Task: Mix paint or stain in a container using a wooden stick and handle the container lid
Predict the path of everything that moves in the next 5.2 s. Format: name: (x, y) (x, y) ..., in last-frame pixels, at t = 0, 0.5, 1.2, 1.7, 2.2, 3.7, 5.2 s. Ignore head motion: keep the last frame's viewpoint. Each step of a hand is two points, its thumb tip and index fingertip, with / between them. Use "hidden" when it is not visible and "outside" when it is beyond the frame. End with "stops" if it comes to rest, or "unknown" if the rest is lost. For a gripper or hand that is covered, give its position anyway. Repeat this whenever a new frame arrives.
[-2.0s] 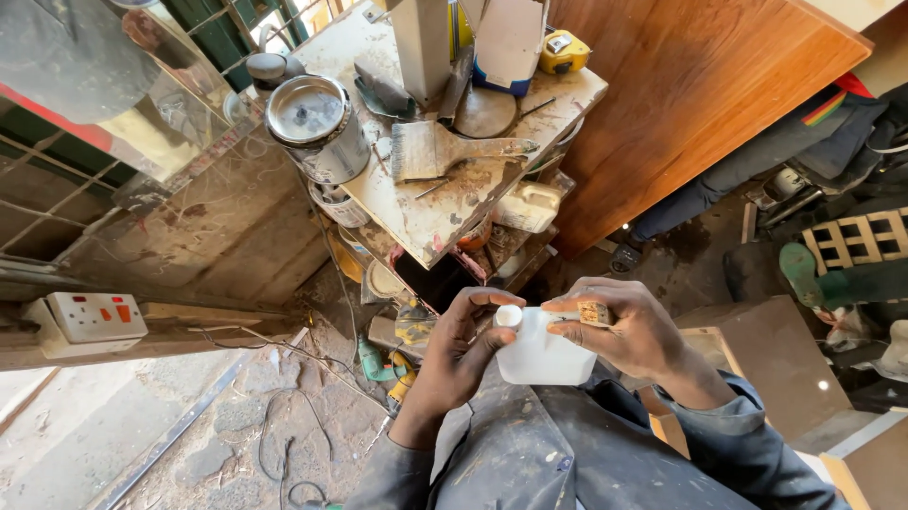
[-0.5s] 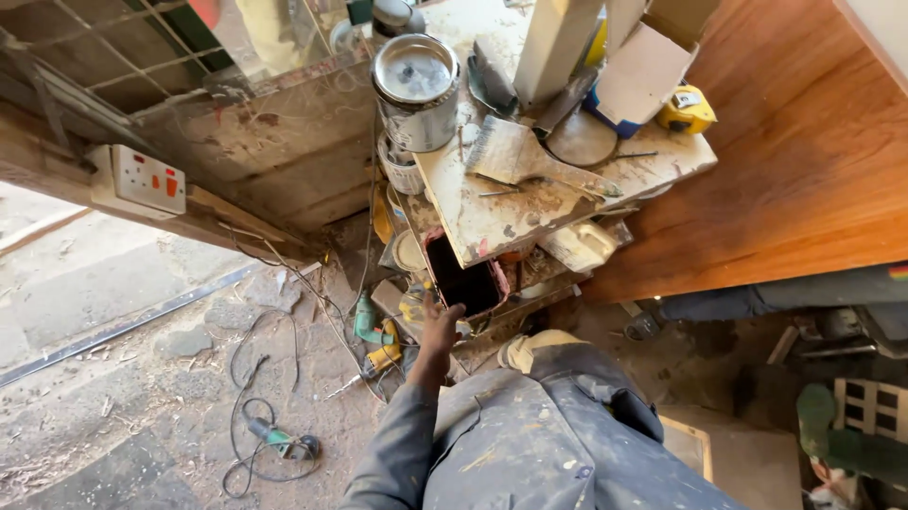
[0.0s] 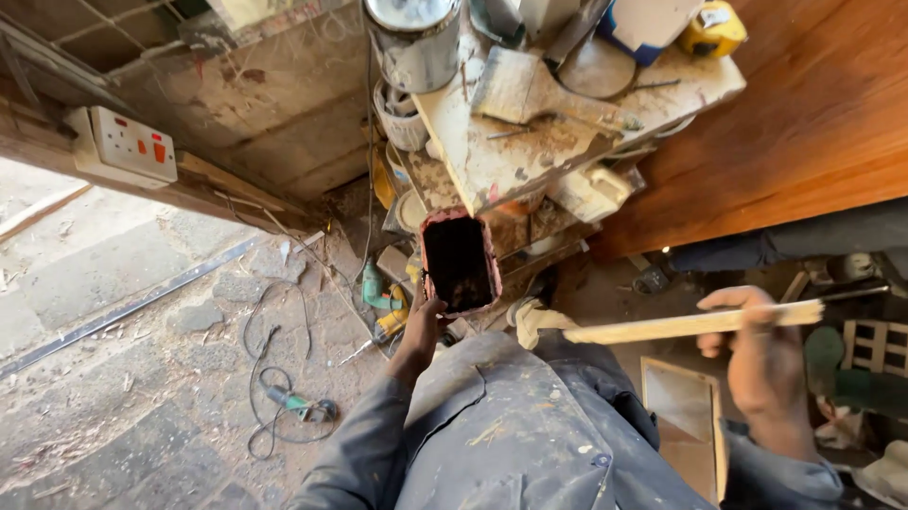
pink-rimmed plastic container: (458, 264) (497, 335) (599, 375) (602, 377) (559, 383) (571, 389) (573, 368)
wooden stirring stick: (692, 324) (570, 372) (680, 380) (681, 391) (635, 414) (706, 380) (691, 414)
left hand: (447, 308)/(427, 271) (449, 360)/(449, 309) (539, 387)/(545, 339) (548, 387)/(553, 338) (509, 420)/(506, 340) (532, 441)/(511, 357) (525, 407)/(507, 334)
right hand: (773, 302)/(706, 305) (590, 405)/(580, 371) (702, 403)/(688, 372) (710, 418)/(691, 386) (658, 436)/(643, 403) (715, 397)/(699, 369) (702, 418)/(675, 400)

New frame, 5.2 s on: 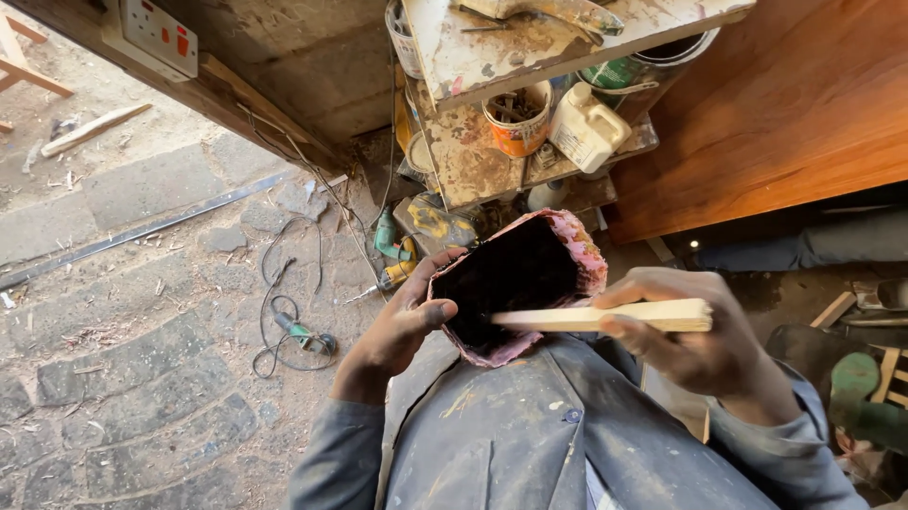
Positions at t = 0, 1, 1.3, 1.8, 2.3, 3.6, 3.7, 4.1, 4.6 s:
wooden stirring stick: (599, 319) (584, 316) (594, 298) (559, 299) (645, 285) (650, 293) (617, 307) (625, 305) (600, 293)
right hand: (605, 320)/(589, 307) (604, 308)/(586, 306) (607, 295)/(597, 291) (580, 295)/(573, 290) (655, 275)/(643, 278) (651, 290)/(645, 288) (628, 311)/(619, 296) (634, 311)/(625, 295) (613, 310)/(610, 285)

